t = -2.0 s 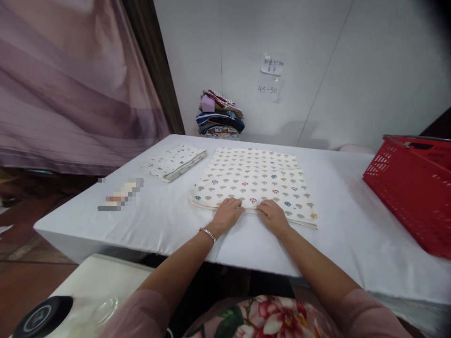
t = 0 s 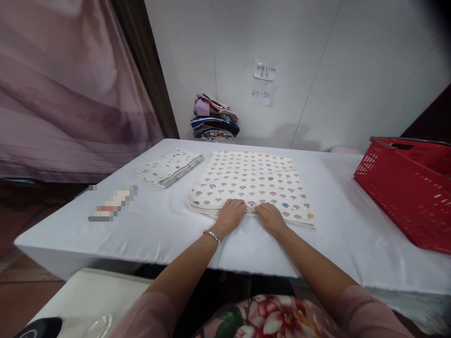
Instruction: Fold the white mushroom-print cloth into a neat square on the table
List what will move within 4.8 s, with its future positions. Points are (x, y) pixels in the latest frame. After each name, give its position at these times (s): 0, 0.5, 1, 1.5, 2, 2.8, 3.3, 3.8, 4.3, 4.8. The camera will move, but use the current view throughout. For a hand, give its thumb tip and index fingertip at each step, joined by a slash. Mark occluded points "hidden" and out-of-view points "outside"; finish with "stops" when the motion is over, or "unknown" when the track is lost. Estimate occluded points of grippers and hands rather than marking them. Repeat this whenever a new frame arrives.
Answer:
left hand: (246, 212)/(246, 211) (247, 209)/(247, 212) (249, 208)/(251, 210) (248, 210)/(250, 212) (247, 211)/(252, 211) (249, 210)/(252, 207) (233, 210)/(237, 208) (199, 209)/(206, 205) (233, 213)/(232, 217) (234, 208)/(235, 207)
right hand: (259, 211)/(253, 210) (268, 213)/(261, 208) (312, 218)/(307, 217) (310, 221)/(304, 222) (313, 227)/(304, 222) (268, 216)/(262, 211) (254, 213)/(249, 211) (254, 212)/(250, 210) (254, 210)/(252, 211) (253, 212)/(248, 209)

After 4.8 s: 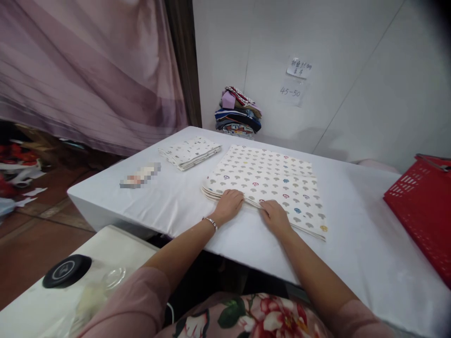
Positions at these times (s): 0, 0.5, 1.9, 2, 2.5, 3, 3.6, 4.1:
left hand: (243, 201)/(244, 201) (249, 206)/(251, 206) (249, 198)/(253, 199) (248, 201)/(252, 203) (247, 203)/(252, 204) (248, 205)/(253, 205) (248, 205)/(253, 207) (249, 200)/(256, 202)
right hand: (262, 210)/(257, 205) (263, 208)/(258, 205) (318, 225)/(310, 221) (318, 229)/(310, 223) (326, 240)/(317, 230) (326, 236)/(315, 229) (340, 227)/(328, 216) (345, 227)/(333, 214)

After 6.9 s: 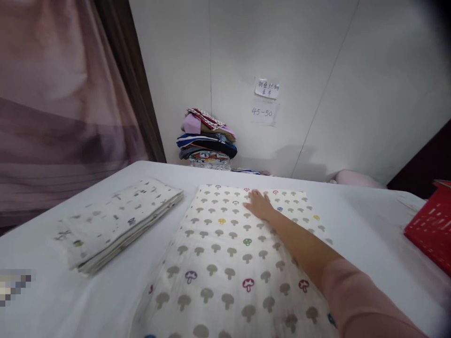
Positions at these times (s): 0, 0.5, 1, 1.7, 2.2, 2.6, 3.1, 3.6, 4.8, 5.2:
white mushroom-print cloth: (243, 252) (247, 250) (252, 250) (270, 285) (280, 292) (280, 287) (276, 289) (261, 280) (247, 273) (249, 269)
right hand: (248, 200)/(253, 191) (275, 206)/(279, 197) (302, 230)/(301, 221) outside outside outside outside (179, 323)/(168, 312) (179, 258)/(177, 263) (177, 257)/(174, 264)

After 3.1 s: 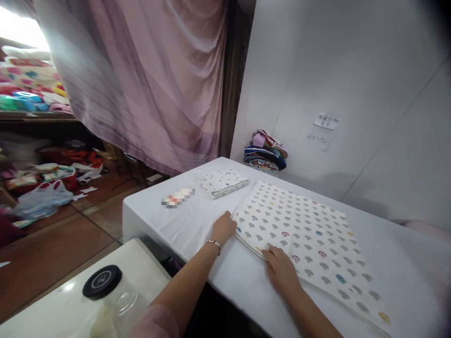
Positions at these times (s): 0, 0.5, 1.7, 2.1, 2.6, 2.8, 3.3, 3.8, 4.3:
white mushroom-print cloth: (302, 230) (294, 225) (286, 221) (287, 221) (286, 220) stops
left hand: (232, 223)/(231, 217) (241, 207)/(239, 208) (239, 204)/(240, 208) (241, 208)/(240, 209) (240, 208)/(240, 208) (240, 206)/(241, 207) (240, 204)/(242, 203) (244, 209)/(241, 207) (242, 209)/(243, 206)
right hand: (273, 263)/(261, 253) (251, 224)/(246, 220) (247, 207)/(246, 208) (245, 206)/(245, 208) (246, 206)/(245, 208) (245, 206)/(245, 207) (247, 204)/(247, 206) stops

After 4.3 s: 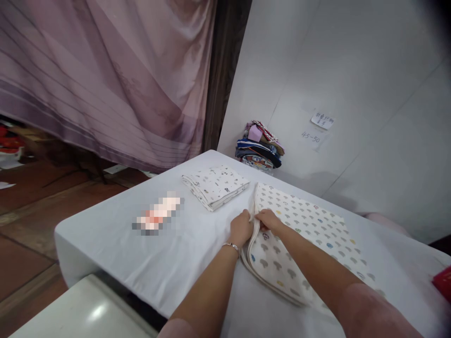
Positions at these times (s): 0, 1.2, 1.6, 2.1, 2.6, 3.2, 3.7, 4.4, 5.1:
white mushroom-print cloth: (304, 237) (311, 240) (316, 241) (351, 286) (403, 311) (404, 172) (325, 230) (321, 248) (329, 251)
left hand: (248, 222)/(249, 218) (253, 218)/(250, 210) (259, 224)/(256, 209) (258, 225)/(263, 217) (286, 239)/(279, 236) (369, 84)/(349, 86) (278, 243)/(277, 244) (262, 277)/(264, 271) (295, 294)/(292, 289)
right hand: (256, 218)/(258, 217) (248, 258)/(249, 225) (275, 256)/(275, 220) outside/(390, 320) outside outside (403, 299)/(390, 292) outside outside/(372, 335)

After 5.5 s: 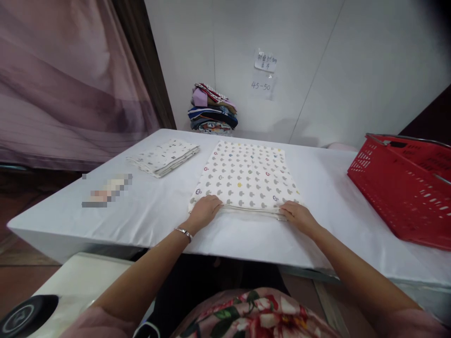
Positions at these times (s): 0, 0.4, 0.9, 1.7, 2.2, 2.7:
left hand: (222, 204)/(223, 207) (222, 198)/(224, 199) (221, 211)/(223, 208) (213, 203)/(221, 200) (212, 192)/(218, 192) (202, 199)/(209, 200)
right hand: (282, 209)/(279, 214) (282, 204)/(277, 205) (283, 219)/(276, 216) (292, 212)/(280, 209) (298, 195)/(289, 198) (300, 208)/(289, 204)

